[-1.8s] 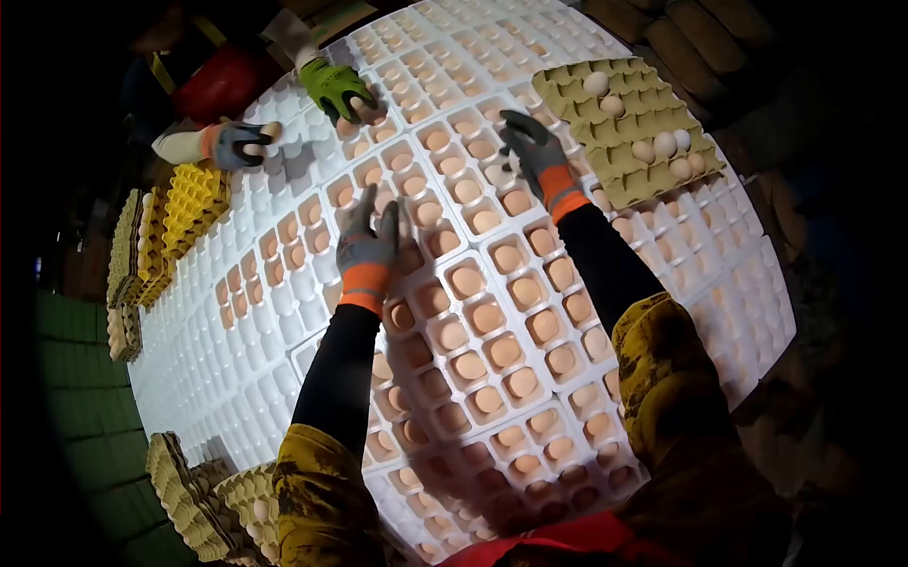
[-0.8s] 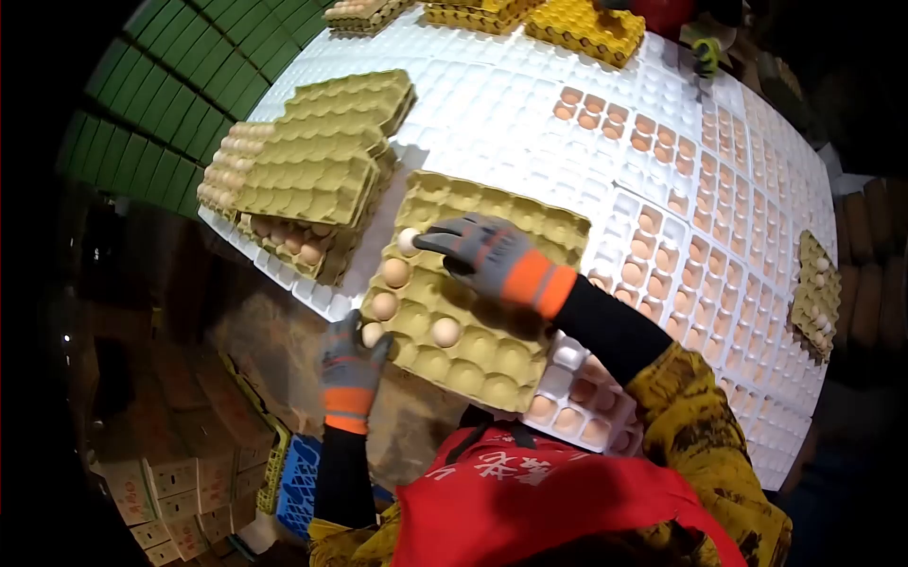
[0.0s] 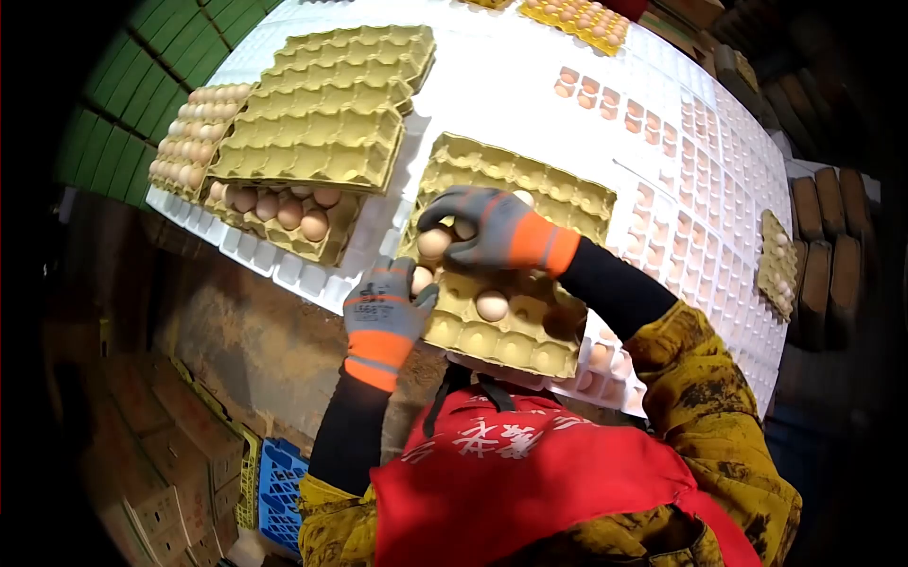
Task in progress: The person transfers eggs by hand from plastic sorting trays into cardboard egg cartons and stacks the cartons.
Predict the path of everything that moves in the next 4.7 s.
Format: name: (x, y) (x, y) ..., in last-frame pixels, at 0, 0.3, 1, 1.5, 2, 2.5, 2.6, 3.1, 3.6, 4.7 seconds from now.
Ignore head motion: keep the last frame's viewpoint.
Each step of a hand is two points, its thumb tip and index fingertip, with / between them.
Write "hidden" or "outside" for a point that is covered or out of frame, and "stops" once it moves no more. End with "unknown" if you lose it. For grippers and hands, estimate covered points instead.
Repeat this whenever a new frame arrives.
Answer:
pale egg: (522, 200) (522, 200) (522, 200) (522, 200) (517, 203) (608, 247) (614, 259) (628, 311) (678, 212) (760, 272)
pale egg: (465, 227) (641, 261) hidden hidden hidden hidden hidden hidden hidden hidden
brown egg: (434, 242) (601, 234) hidden hidden hidden hidden hidden hidden hidden hidden
brown egg: (420, 281) (467, 244) hidden hidden hidden hidden hidden hidden hidden hidden
brown egg: (461, 286) (473, 270) hidden hidden hidden hidden hidden hidden hidden hidden
pale egg: (492, 305) (492, 305) (492, 305) (492, 305) (493, 305) (491, 310) (497, 298) (577, 281) hidden hidden
left hand: (427, 288)/(409, 265) (448, 238)/(462, 234) (654, 150)/(647, 141) (651, 84)/(646, 79) (491, 311)/(504, 277) (491, 328)/(511, 299) (512, 313)/(514, 268) (601, 293)/(592, 255) (550, 294)/(558, 260) (547, 293)/(541, 267)
right hand: (451, 255)/(428, 229) (628, 238)/(602, 223) (676, 152)/(679, 143) (672, 169)/(673, 153) (522, 208)/(524, 187) (638, 255)/(618, 215) (611, 287)/(623, 230) (625, 301)/(610, 266) (678, 217)/(687, 204) (761, 259)/(765, 261)

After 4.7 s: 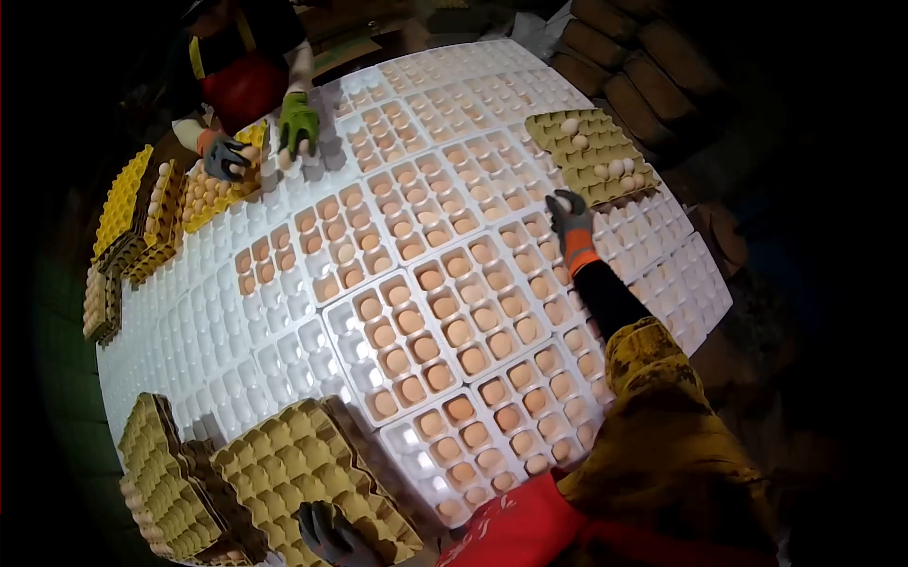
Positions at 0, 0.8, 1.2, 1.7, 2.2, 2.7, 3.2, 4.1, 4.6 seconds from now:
olive cardboard egg tray: (312, 489) (315, 493) (263, 498) (168, 463) (140, 501) (141, 505) (141, 505) hidden hidden
stack of empty cardboard trays: (163, 475) (163, 475) (163, 475) (173, 504) hidden hidden hidden hidden hidden
brown egg: hidden hidden hidden hidden hidden hidden (626, 182) (626, 182) (648, 177)
pale egg: hidden hidden hidden hidden hidden hidden hidden (600, 169) (587, 156)
left hand: (335, 523)/(317, 507) (271, 543)/(269, 537) outside (157, 524)/(146, 510) outside outside (377, 499)/(374, 474) (598, 181)/(593, 158) (597, 156)/(592, 147)
right hand: (546, 197)/(554, 190) (388, 517)/(369, 465) (373, 527)/(357, 480) (185, 508)/(169, 458) (162, 543)/(152, 520) outside/(218, 548) (610, 312)/(605, 302) (663, 174)/(661, 169) (661, 175)/(653, 167)

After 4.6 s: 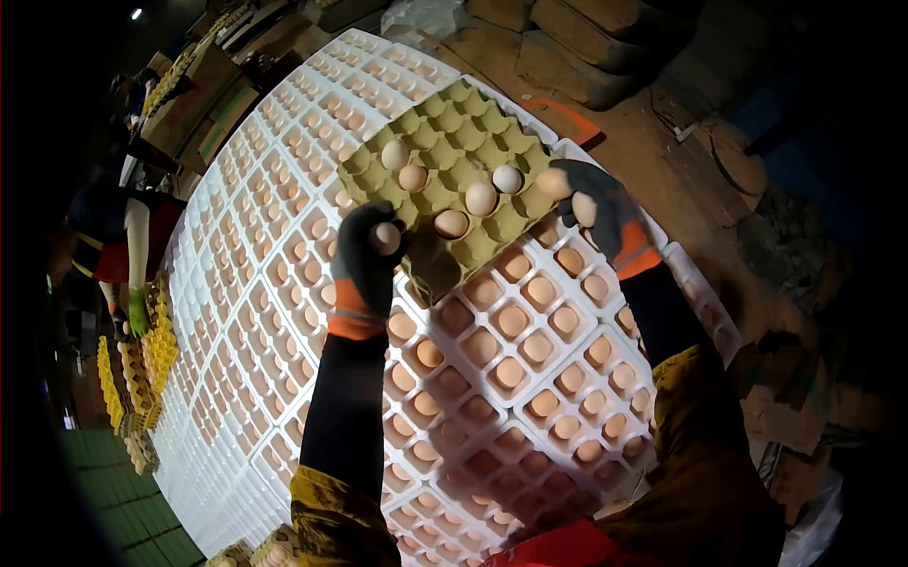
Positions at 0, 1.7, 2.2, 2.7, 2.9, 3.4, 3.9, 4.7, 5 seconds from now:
brown egg: (585, 208) hidden (479, 480) (444, 478) (430, 477) (396, 472) (396, 472) (396, 472) hidden
brown egg: (553, 183) outside (459, 493) (408, 522) (405, 522) (397, 528) (397, 528) (397, 528) hidden
pale egg: (384, 238) outside outside (484, 566) (486, 561) (477, 553) (413, 540) (398, 528) hidden
pale egg: (451, 223) outside (495, 565) (479, 555) (480, 551) (470, 545) (441, 540) (389, 527) hidden
left hand: (404, 228)/(394, 210) outside outside/(493, 566) (479, 559)/(477, 554) (482, 555)/(479, 548) (470, 547)/(473, 539) (417, 529)/(408, 529) (420, 530)/(404, 530) outside
right hand: (566, 184)/(551, 169) outside (473, 485)/(465, 478) (411, 503)/(408, 496) (395, 500)/(391, 492) (396, 474)/(383, 471) (406, 479)/(400, 466) (421, 477)/(416, 468) (473, 534)/(466, 529)

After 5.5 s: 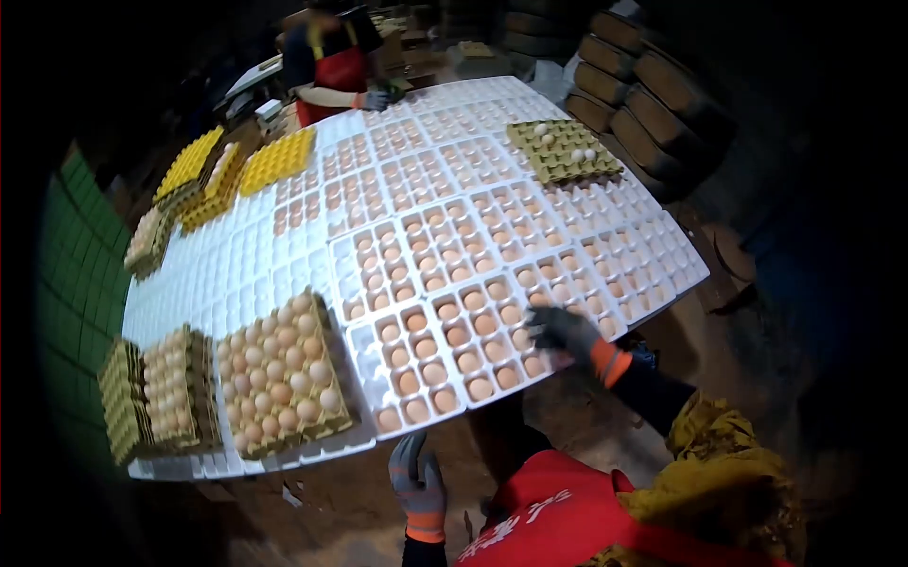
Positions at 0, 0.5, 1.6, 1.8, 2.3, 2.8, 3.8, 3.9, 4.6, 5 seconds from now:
cardboard tray with a few eggs: (562, 150) (561, 150) (405, 184) stops
cardboard tray of brown eggs: (284, 376) (284, 376) (280, 377) (285, 375) (307, 344) (475, 292) stops
brown egg: hidden hidden (262, 454) (262, 454) (262, 454) (262, 454) hidden hidden (316, 330) (270, 453)
brown egg: hidden hidden (251, 422) (251, 422) (251, 422) (251, 422) (430, 344) (412, 343) (344, 336) (287, 455)
pinkish egg: hidden hidden (259, 387) (259, 387) (259, 387) (259, 387) (259, 387) (259, 387) (437, 314) (323, 450)
brown egg: hidden hidden hidden hidden hidden hidden hidden (486, 304) (457, 316) (325, 432)
brown egg: hidden hidden (271, 417) (271, 417) (271, 417) (271, 417) (464, 344) (473, 334) hidden hidden
left hand: (430, 457)/(424, 439) (400, 362)/(394, 339) (225, 391)/(242, 387) (217, 387)/(239, 385) (225, 363)/(231, 349) (396, 301)/(405, 298) (414, 327)/(409, 302) (395, 319)/(391, 294) (323, 345)/(310, 323) (276, 458)/(262, 438)
right hand: (542, 321)/(530, 314) (577, 177)/(575, 169) (321, 329)/(324, 330) (330, 330)/(338, 335) (358, 301)/(363, 302) (544, 238)/(538, 239) (457, 324)/(447, 292) (460, 309)/(452, 279) (410, 332)/(416, 298) (301, 453)/(299, 428)

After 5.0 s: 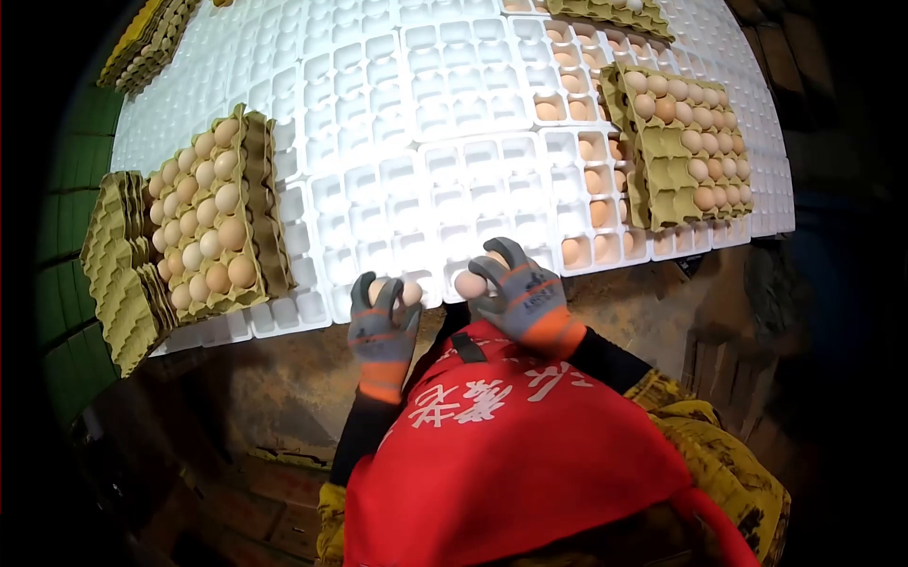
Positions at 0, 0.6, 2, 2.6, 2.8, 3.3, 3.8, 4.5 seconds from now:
brown egg: hidden hidden (757, 153) (741, 185) (573, 215) (529, 222) stops
brown egg: hidden hidden hidden (723, 163) (554, 239) (493, 226) stops
brown egg: hidden hidden (714, 142) (599, 181) (440, 242) (454, 234) stops
brown egg: hidden hidden hidden (559, 172) (403, 249) (412, 242) stops
left hand: (414, 305)/(396, 279) (365, 288)/(361, 264) (719, 161)/(726, 135) (602, 200)/(592, 157) (448, 260)/(432, 224) (378, 238)/(367, 208) (549, 165)/(556, 133) (759, 173)/(753, 165)
right hand: (482, 301)/(482, 264) (519, 270)/(508, 247) (765, 169)/(755, 142) (720, 182)/(722, 151) (571, 252)/(564, 210) (553, 211)/(555, 181) (748, 215)/(756, 193) (764, 205)/(758, 186)

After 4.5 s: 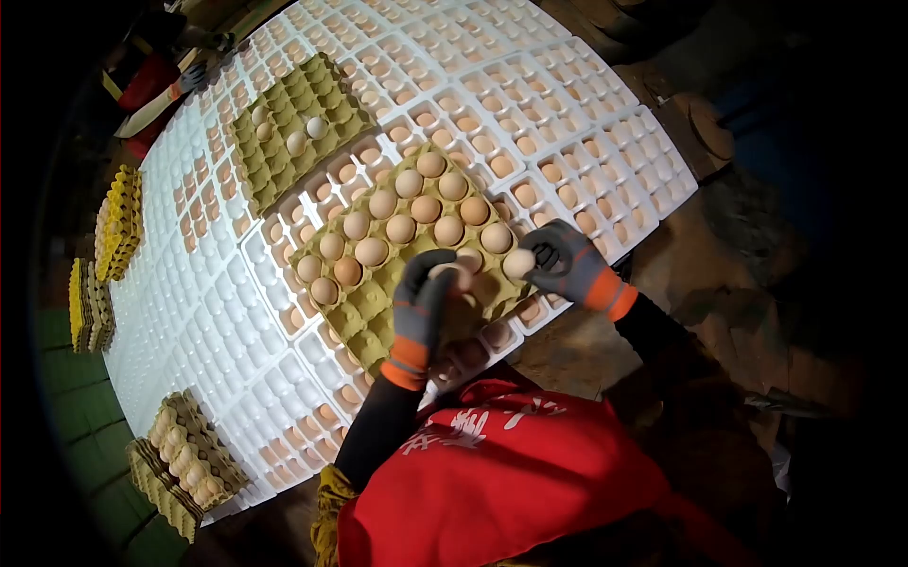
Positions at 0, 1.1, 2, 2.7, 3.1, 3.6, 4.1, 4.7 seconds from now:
pale egg: (519, 262) (487, 209) (294, 401) stops
brown egg: hidden (461, 213) (285, 410) stops
brown egg: (448, 276) hidden (262, 426) stops
brown egg: hidden (424, 257) (273, 417) stops
brown egg: hidden (321, 290) (321, 290) (322, 291) (289, 298) hidden hidden hidden
brown egg: hidden hidden hidden (399, 222) (442, 194) (447, 208) (424, 194) (401, 182)
pale egg: hidden hidden hidden (397, 227) (397, 227) (415, 191) hidden hidden
left hand: (455, 277)/(456, 260) (402, 279)/(389, 260) (245, 441)/(233, 428) (319, 329)/(307, 301) (279, 306)/(280, 288) (343, 275)/(328, 249) (361, 265)/(342, 241) (354, 272)/(335, 256)
right hand: (537, 272)/(526, 244) (464, 237)/(462, 197) (291, 391)/(286, 372) (424, 238)/(401, 206) (437, 209)/(428, 177) (413, 202)/(401, 175) (394, 201)/(376, 188) (382, 209)/(374, 176)

